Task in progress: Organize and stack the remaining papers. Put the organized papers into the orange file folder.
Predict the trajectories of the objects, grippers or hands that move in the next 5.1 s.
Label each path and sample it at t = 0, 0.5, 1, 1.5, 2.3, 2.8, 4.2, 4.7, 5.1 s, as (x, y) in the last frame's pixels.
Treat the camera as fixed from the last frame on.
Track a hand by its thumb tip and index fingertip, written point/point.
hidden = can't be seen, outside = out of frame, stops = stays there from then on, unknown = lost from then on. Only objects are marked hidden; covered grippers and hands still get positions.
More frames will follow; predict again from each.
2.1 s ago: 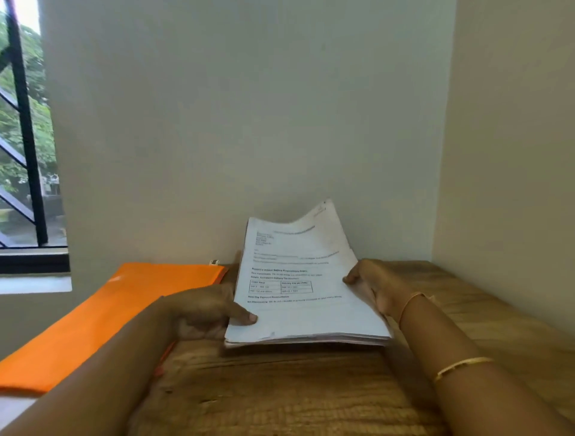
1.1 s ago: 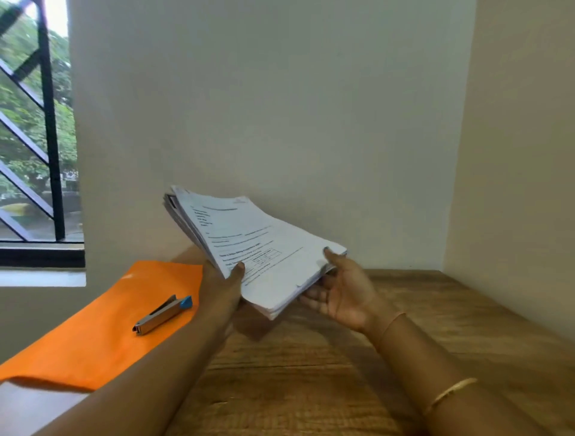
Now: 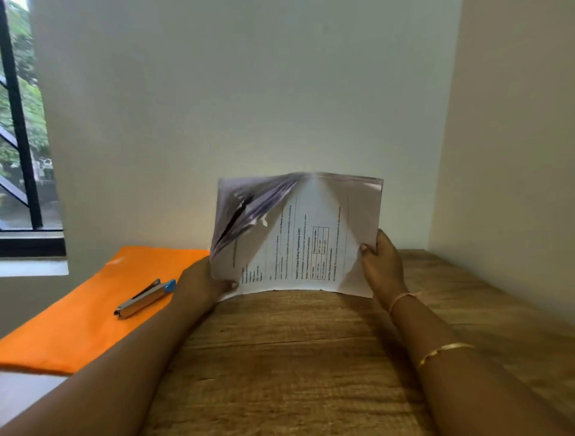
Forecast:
stack of printed papers: (298, 236) (284, 227) (256, 243) (288, 302) (313, 286) (304, 283) (301, 277) stops
silver stapler with blue tip: (145, 298) (145, 298) (145, 298) (145, 298) (145, 298) (145, 298) (238, 259) (293, 249) (378, 278)
left hand: (235, 277)/(225, 265) (212, 239)/(209, 235) (225, 250)/(215, 236) (241, 277)/(248, 263) (258, 281)/(250, 261) (264, 281)/(263, 258) (248, 253)/(246, 257) (257, 256)/(249, 257) (189, 294)/(177, 285)
right hand: (365, 245)/(359, 234) (356, 255)/(346, 239) (330, 254)/(322, 253) (331, 287)/(321, 287) (351, 266)/(350, 275) (346, 276)/(344, 269) (271, 259)/(270, 239) (299, 258)/(299, 250) (376, 279)/(384, 282)

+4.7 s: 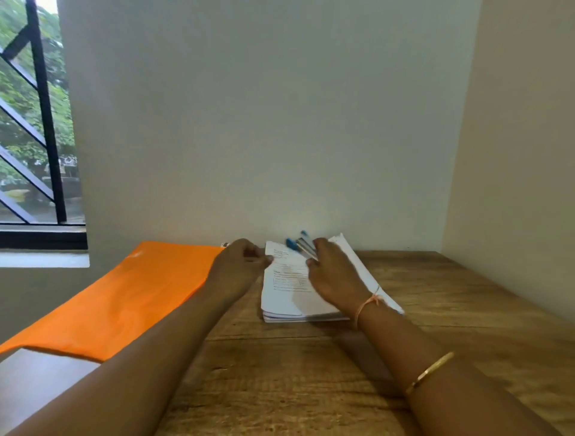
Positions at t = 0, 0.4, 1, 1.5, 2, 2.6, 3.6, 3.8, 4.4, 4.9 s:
orange zip file folder: (126, 295) (126, 295) (141, 291) (166, 284) (156, 288) (156, 288) (158, 294) (165, 296) (163, 304) (157, 293)
silver stapler with blue tip: (304, 247) (388, 279) (405, 287) stops
left hand: (269, 253)/(261, 254) (202, 288)/(191, 280) (221, 286)/(210, 293) (187, 316)/(197, 295) (162, 364)/(203, 306) (170, 362)/(205, 299) (171, 362)/(204, 291) (165, 371)/(207, 298) unknown
right hand: (309, 257)/(310, 249) (386, 279)/(394, 283) (331, 249)/(332, 237) (183, 337)/(189, 327) (167, 354)/(179, 350) (196, 325)/(205, 320) (246, 245)/(252, 244) (255, 241)/(265, 236) (246, 241)/(253, 231) (216, 299)/(221, 303)

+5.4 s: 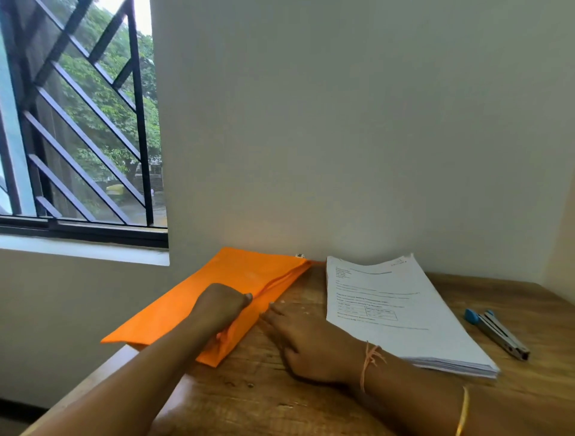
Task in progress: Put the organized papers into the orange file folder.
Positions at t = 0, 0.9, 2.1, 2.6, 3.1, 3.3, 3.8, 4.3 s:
orange zip file folder: (220, 292) (240, 283) (238, 303) (232, 306) (225, 309) stops
left hand: (250, 294)/(244, 302) (243, 234)/(234, 246) (246, 221)/(266, 208) unknown
right hand: (276, 339)/(257, 301) (267, 307)/(255, 313) (260, 351)/(242, 310) (327, 319)/(306, 318) (400, 309)/(414, 295) (395, 312)/(411, 299) (383, 314)/(411, 302) (383, 311)/(402, 296)

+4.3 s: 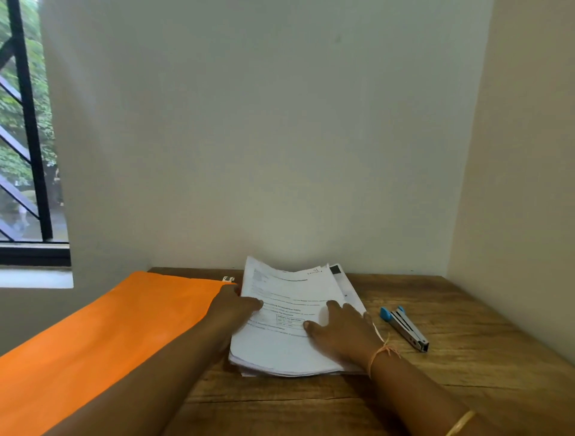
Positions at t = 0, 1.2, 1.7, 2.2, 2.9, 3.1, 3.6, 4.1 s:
orange zip file folder: (108, 342) (108, 342) (103, 355) (99, 369) (67, 370) (58, 374) (71, 368) (95, 381)
bundle of white typed letters: (295, 316) (294, 288) (307, 307) (309, 309) (239, 294) (226, 293) (219, 313) (219, 309)
left hand: (261, 301)/(254, 289) (232, 266)/(229, 264) unknown
right hand: (304, 318)/(325, 300) (334, 299)/(327, 290) (340, 310)/(331, 300) (345, 323)/(339, 329) (285, 310)/(287, 319) (269, 307)/(270, 310) (264, 309)/(264, 305) (252, 299)/(247, 300)

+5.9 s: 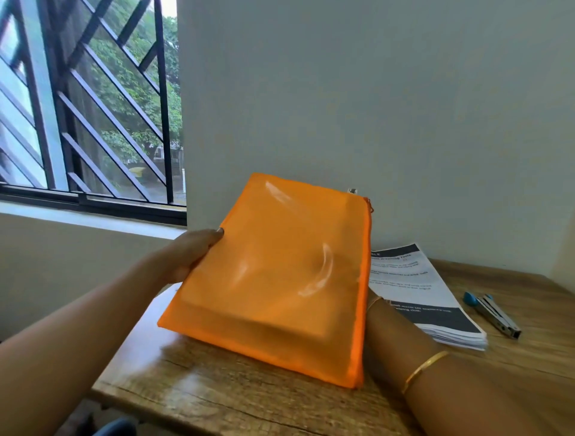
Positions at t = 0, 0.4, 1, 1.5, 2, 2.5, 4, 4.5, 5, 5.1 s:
orange zip file folder: (280, 277) (250, 292) (256, 295) (256, 295) (256, 295) (256, 295) (256, 295) (263, 310) (261, 294) (262, 290)
bundle of black-banded printed sheets: (411, 288) (411, 288) (411, 288) (388, 283) (397, 282) (393, 281) (389, 267) (392, 281) (378, 299) (377, 312)
left hand: (223, 232)/(228, 245) (205, 256)/(200, 272) (227, 257)/(218, 243) (351, 270)/(354, 262) (365, 277)/(372, 251) (373, 280)/(362, 249) (314, 264)/(302, 262) (303, 296)/(283, 271) (277, 243)/(280, 229) (275, 236)/(279, 221)

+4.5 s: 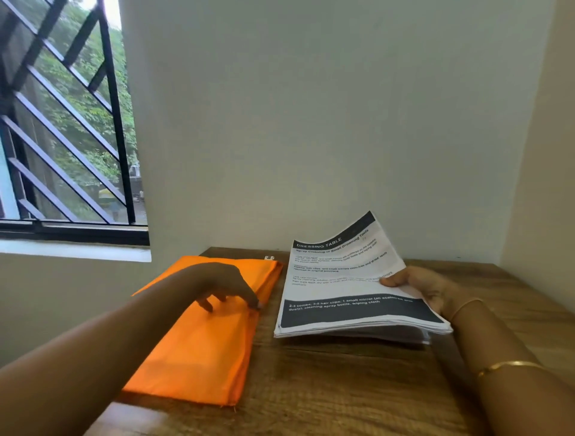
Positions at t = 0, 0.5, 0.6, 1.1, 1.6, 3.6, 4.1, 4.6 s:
orange zip file folder: (198, 328) (196, 312) (197, 308) (183, 322) (173, 338) hidden (194, 316) (183, 313)
bundle of black-banded printed sheets: (349, 283) (334, 303) (333, 316) (305, 313) (287, 296) hidden hidden hidden
left hand: (259, 308)/(242, 284) (230, 256)/(234, 242) (228, 250)/(232, 234) (226, 256)/(242, 244) (220, 296)/(237, 263) unknown
right hand: (383, 287)/(376, 281) (375, 300)/(366, 299) (371, 307)/(359, 303) (341, 296)/(330, 294) (319, 292)/(321, 287) unknown

